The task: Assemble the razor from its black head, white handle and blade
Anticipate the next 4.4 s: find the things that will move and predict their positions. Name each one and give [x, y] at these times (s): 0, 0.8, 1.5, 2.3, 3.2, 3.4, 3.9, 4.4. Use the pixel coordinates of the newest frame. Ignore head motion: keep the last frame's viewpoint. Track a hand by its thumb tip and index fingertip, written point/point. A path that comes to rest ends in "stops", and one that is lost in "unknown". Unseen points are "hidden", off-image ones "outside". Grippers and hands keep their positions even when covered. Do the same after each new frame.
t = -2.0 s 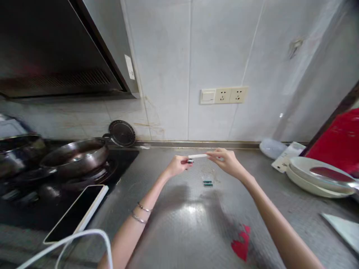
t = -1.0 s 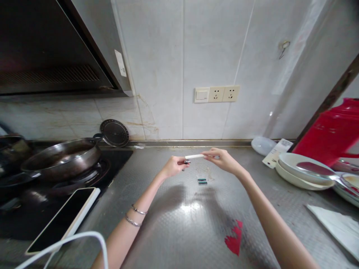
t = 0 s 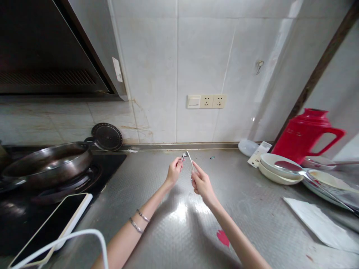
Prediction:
white toothbrush: [192, 166] [185, 174] [188, 173] [194, 170] [207, 158] [200, 151] [195, 154] [199, 154]
right hand: [191, 172]/[192, 163] [186, 177]/[188, 168] [188, 177]/[190, 166] [190, 175]/[195, 165] [209, 159]/[200, 166] [204, 148]/[208, 160] [200, 149]/[205, 158] [202, 150]/[207, 157]

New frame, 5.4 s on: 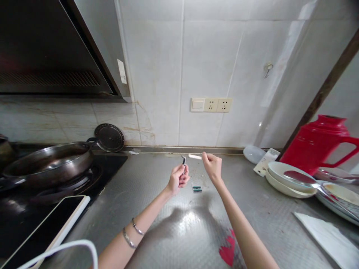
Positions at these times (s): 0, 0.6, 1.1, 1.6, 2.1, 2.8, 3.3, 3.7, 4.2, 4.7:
black and silver razor handle: [183, 166] [183, 165] [179, 166] [178, 170] [177, 167] [177, 164] [174, 162] [174, 162] [173, 160] [172, 159]
white toothbrush: [200, 158] [197, 158] [199, 158] [190, 163] [194, 161] [183, 170] [178, 178] [182, 171] [185, 161] [179, 163]
left hand: [186, 166]/[186, 172] [186, 165]/[185, 172] [183, 167]/[183, 172] [183, 169]/[182, 174] [182, 166]/[179, 172] [183, 164]/[181, 169] [181, 163]/[177, 169] [180, 162]/[177, 168] [179, 160]/[176, 166] [177, 160]/[174, 166]
right hand: [204, 153]/[207, 164] [201, 153]/[204, 165] [201, 152]/[209, 164] [196, 153]/[204, 167] [200, 153]/[207, 165] [182, 173]/[183, 181] [180, 178]/[180, 186] [181, 174]/[180, 181] [185, 162]/[183, 170] [180, 164]/[181, 174]

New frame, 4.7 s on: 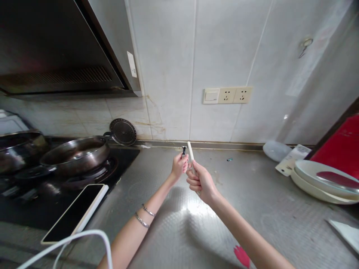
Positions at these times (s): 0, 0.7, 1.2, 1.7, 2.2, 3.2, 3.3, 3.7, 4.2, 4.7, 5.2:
black and silver razor handle: [183, 154] [184, 153] [180, 168] [183, 177] [184, 178] [183, 177] [184, 177] [185, 176] [181, 174] stops
white toothbrush: [192, 158] [189, 167] [200, 162] [196, 171] [195, 174] [199, 172] [198, 172] [198, 172] [204, 171] [190, 187] [185, 202]
left hand: [189, 155]/[186, 161] [190, 154]/[186, 160] [186, 170]/[182, 175] [188, 178]/[187, 185] stops
right hand: [192, 159]/[193, 169] [191, 167]/[192, 177] [201, 164]/[199, 170] [195, 171]/[203, 181] [194, 172]/[201, 181] [197, 170]/[205, 179] [197, 170]/[204, 179] [197, 171]/[204, 179] [202, 170]/[208, 179] [191, 188]/[190, 193] [188, 197]/[187, 204]

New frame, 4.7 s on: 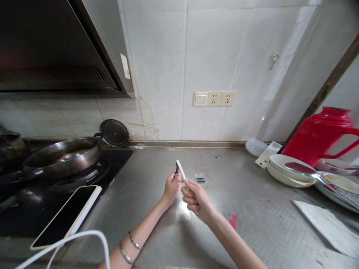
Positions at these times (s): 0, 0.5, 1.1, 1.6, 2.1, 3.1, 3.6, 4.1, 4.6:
white toothbrush: [184, 177] [181, 190] [202, 183] [197, 185] [196, 190] [195, 194] stops
black and green razor blade cartridge: [200, 179] [200, 179] [200, 179] [200, 179] [200, 179] [200, 179] [200, 179] [199, 166] [194, 155]
left hand: [181, 173]/[179, 179] [181, 173]/[179, 180] [180, 173]/[177, 181] [178, 172]/[175, 180] [179, 172]/[177, 180] [183, 175]/[180, 182] [183, 175]/[180, 182] [182, 170]/[180, 176] [183, 169]/[184, 168]
right hand: [185, 181]/[184, 186] [182, 188]/[181, 196] [203, 182]/[195, 185] [195, 180]/[193, 184] [196, 188]/[196, 190] [202, 178]/[200, 180] [203, 177]/[201, 180] [202, 167]/[199, 169] [197, 155]/[192, 153]

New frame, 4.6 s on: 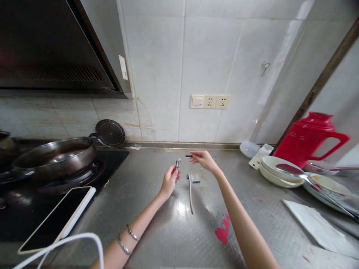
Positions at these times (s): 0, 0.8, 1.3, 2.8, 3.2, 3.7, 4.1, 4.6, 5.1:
black and silver razor handle: [177, 168] [179, 172] [179, 173] [180, 174] [179, 175] [174, 172] [176, 174] [180, 167] [182, 184]
black and green razor blade cartridge: [189, 156] [180, 160] [179, 160] [179, 161] [177, 161] [174, 161] [176, 163] [180, 154] [180, 173]
left hand: [179, 170]/[180, 169] [182, 174]/[180, 171] [183, 175]/[180, 172] [183, 174]/[180, 172] [183, 174]/[182, 174] [179, 173]/[176, 171] [181, 175]/[178, 173] [181, 175]/[181, 176] [165, 166]/[168, 171]
right hand: [192, 156]/[188, 154] [184, 161]/[182, 160] [184, 161]/[181, 160] [185, 162]/[184, 163] [183, 162]/[181, 159] [178, 167]/[181, 170] [174, 171]/[179, 174] [179, 164]/[181, 169] [183, 181]/[187, 188]

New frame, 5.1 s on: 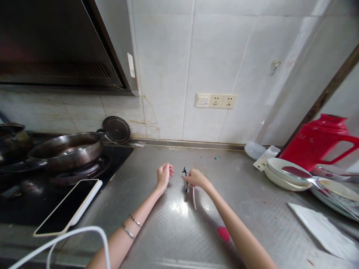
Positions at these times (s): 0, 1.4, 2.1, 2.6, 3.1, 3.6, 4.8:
dark razor blade cartridge: [216, 158] [216, 158] [216, 158] [218, 157] [216, 152] [197, 158] [198, 165]
left hand: [169, 163]/[172, 168] [172, 167]/[175, 171] [171, 167]/[174, 172] [170, 168]/[172, 173] [171, 167]/[173, 172] [192, 162]/[191, 161] [196, 169]/[197, 170]
right hand: [187, 178]/[190, 185] [204, 170]/[206, 178] [224, 157]/[221, 156] [221, 157]/[220, 159] [218, 155]/[216, 156] [197, 164]/[195, 165] [197, 166]/[196, 168]

